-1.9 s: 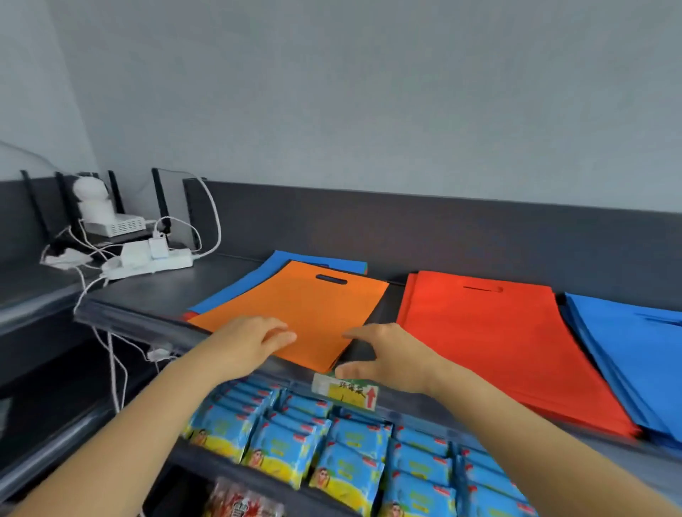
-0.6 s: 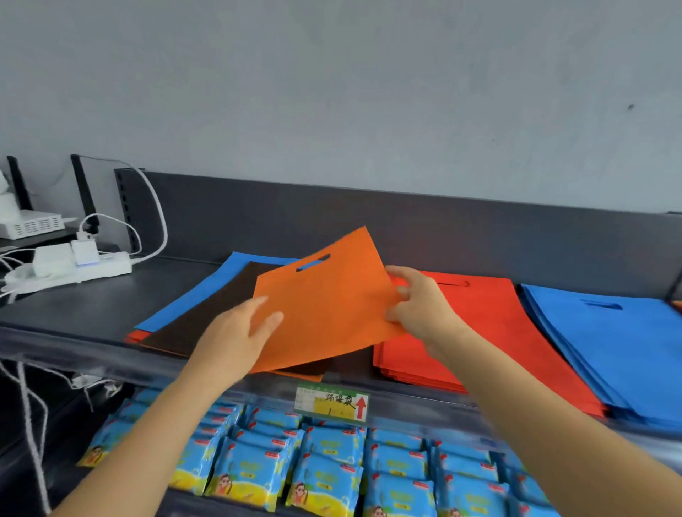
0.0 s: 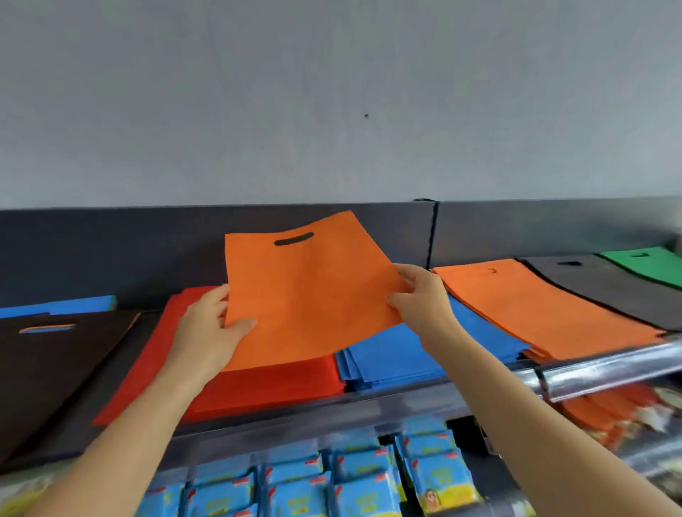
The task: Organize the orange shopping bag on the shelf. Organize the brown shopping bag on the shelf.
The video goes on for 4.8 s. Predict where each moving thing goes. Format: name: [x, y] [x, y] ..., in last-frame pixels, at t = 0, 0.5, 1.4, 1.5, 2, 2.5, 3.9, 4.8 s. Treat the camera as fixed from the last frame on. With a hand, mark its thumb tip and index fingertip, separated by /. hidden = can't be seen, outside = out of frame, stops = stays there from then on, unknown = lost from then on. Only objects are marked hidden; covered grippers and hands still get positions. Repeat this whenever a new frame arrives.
orange shopping bag: [307, 293] [468, 295] [501, 301] stops
brown shopping bag: [43, 368] [43, 368] [43, 368] [43, 368] [43, 368] [43, 368] outside [33, 376]
left hand: [255, 322]/[250, 286] [485, 306]/[454, 268] [465, 317]/[443, 303] [415, 326]/[394, 313] [41, 407]/[38, 396] outside outside outside
right hand: [400, 301]/[382, 267] [595, 297]/[574, 272] [498, 299]/[480, 283] [460, 306]/[442, 289] [174, 372]/[168, 348] outside/[20, 418] outside [66, 400]/[51, 383]

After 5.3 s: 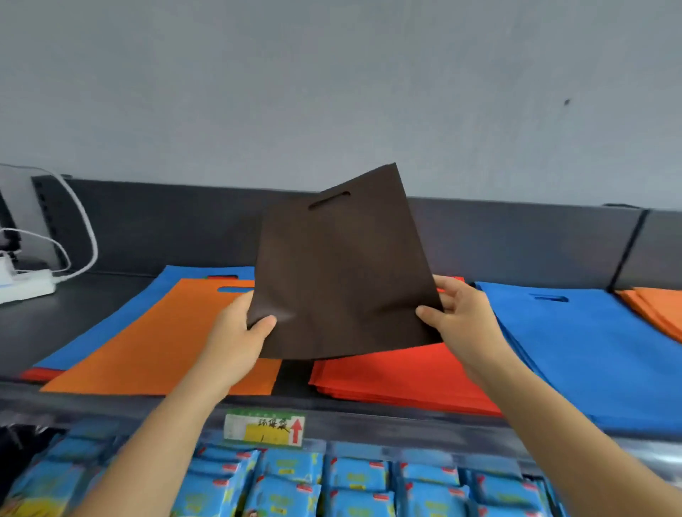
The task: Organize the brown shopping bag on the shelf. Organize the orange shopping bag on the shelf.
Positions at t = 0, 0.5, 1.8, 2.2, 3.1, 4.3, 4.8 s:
brown shopping bag: [339, 272] [584, 286] outside outside stops
orange shopping bag: [170, 341] [170, 341] [170, 341] [170, 341] [170, 341] [211, 313] [205, 324]
left hand: [271, 314]/[277, 289] [574, 311]/[560, 272] outside outside [428, 398]/[402, 380] [185, 347]/[151, 379] [224, 366]/[213, 362]
right hand: [421, 314]/[411, 281] outside outside outside [510, 355]/[481, 325] [255, 321]/[280, 322] [285, 344]/[288, 333]

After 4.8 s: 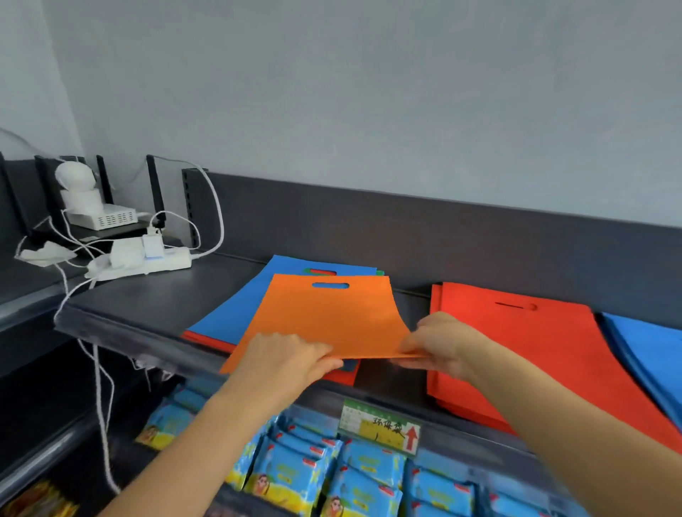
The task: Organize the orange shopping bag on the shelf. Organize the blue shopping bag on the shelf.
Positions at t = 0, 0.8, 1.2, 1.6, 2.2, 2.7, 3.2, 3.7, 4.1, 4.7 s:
orange shopping bag: [325, 318] [506, 327] outside outside outside stops
blue shopping bag: [245, 304] [245, 304] [245, 304] [245, 304] [245, 304] [245, 304] [245, 304] [299, 302] [302, 302] [342, 311]
left hand: [348, 362]/[328, 354] [448, 346]/[447, 306] outside outside outside outside/[663, 375] [291, 335]/[287, 313] [289, 350]/[282, 328] [274, 329]/[253, 340] [336, 349]/[335, 343]
right hand: [393, 349]/[395, 338] [658, 387]/[637, 340] outside outside outside outside [372, 358]/[370, 327] [338, 344]/[359, 359] [339, 321]/[362, 332] [411, 345]/[422, 325]

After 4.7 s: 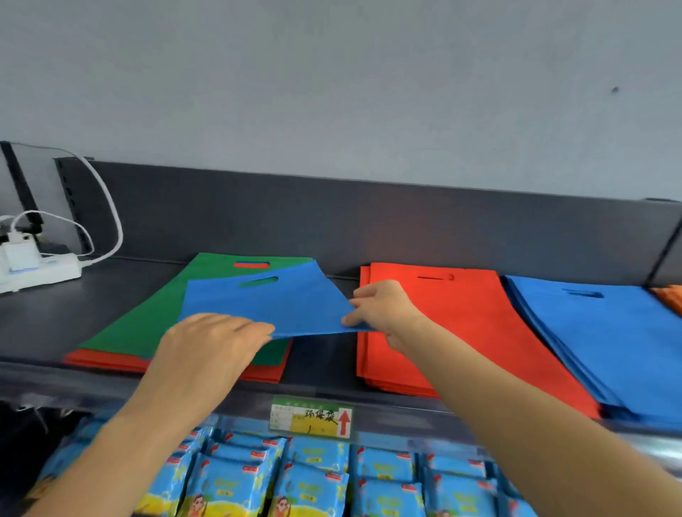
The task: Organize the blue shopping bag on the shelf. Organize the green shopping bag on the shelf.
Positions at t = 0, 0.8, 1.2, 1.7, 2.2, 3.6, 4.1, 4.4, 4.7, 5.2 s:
blue shopping bag: [272, 304] [582, 317] [584, 338] stops
green shopping bag: [165, 309] [165, 309] [165, 309] [165, 309] [165, 309] [324, 274] [518, 295] [653, 316] outside outside
left hand: [260, 346]/[259, 338] [569, 375]/[600, 365] outside/[653, 381] [646, 393]/[570, 351] [233, 349]/[222, 316] [234, 362]/[263, 337] [527, 357]/[535, 356] outside outside outside
right hand: [341, 329]/[352, 307] outside outside [655, 361]/[629, 340] [346, 358]/[337, 340] [384, 300]/[377, 282] outside/[674, 337] outside outside outside

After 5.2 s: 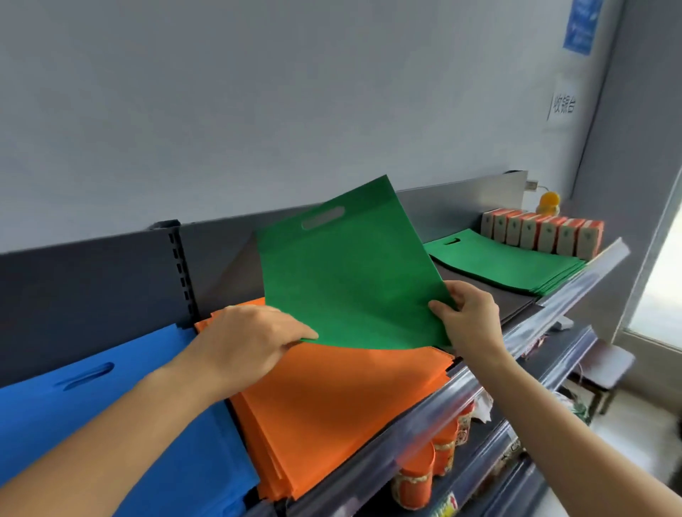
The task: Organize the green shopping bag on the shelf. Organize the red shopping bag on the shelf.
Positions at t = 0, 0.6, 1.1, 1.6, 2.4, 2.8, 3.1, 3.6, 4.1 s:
green shopping bag: [346, 275] [465, 249] [509, 252] [508, 257] hidden hidden hidden hidden hidden
left hand: [292, 341]/[314, 343] [477, 272]/[460, 279] [541, 259]/[519, 272] [554, 280]/[529, 281] outside unknown
right hand: [435, 304]/[429, 286] [526, 265]/[524, 254] [560, 245]/[562, 234] [523, 274]/[518, 267] [245, 389]/[235, 359] unknown

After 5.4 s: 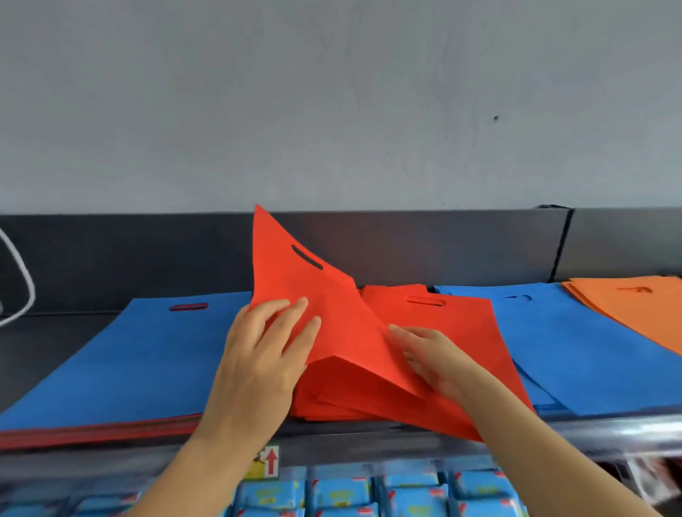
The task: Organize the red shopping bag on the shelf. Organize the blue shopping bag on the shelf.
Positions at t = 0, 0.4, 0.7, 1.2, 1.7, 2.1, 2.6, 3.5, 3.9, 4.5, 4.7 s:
red shopping bag: [325, 314] [413, 322] [425, 354] [374, 341] [369, 351] stops
blue shopping bag: [139, 357] [139, 357] [139, 357] [139, 357] [139, 357] [138, 354] [138, 348] [294, 300] [519, 320] [572, 346] [572, 346]
left hand: [295, 342]/[306, 318] [382, 381]/[366, 347] [369, 353]/[351, 333] [331, 365]/[304, 334] [180, 353]/[177, 335] [108, 402]/[113, 387] [103, 404]/[113, 402] [200, 385]/[225, 370] [455, 371]/[475, 374] [567, 404]/[537, 398] [558, 401]/[535, 392]
right hand: [380, 329]/[382, 340] [465, 331]/[462, 307] [479, 345]/[506, 340] [433, 344]/[429, 329] [254, 362]/[252, 337] [181, 408]/[191, 384] [186, 374]/[204, 388] [379, 324]/[364, 288] [615, 349]/[606, 316] [601, 355]/[595, 338] [562, 379]/[557, 372]

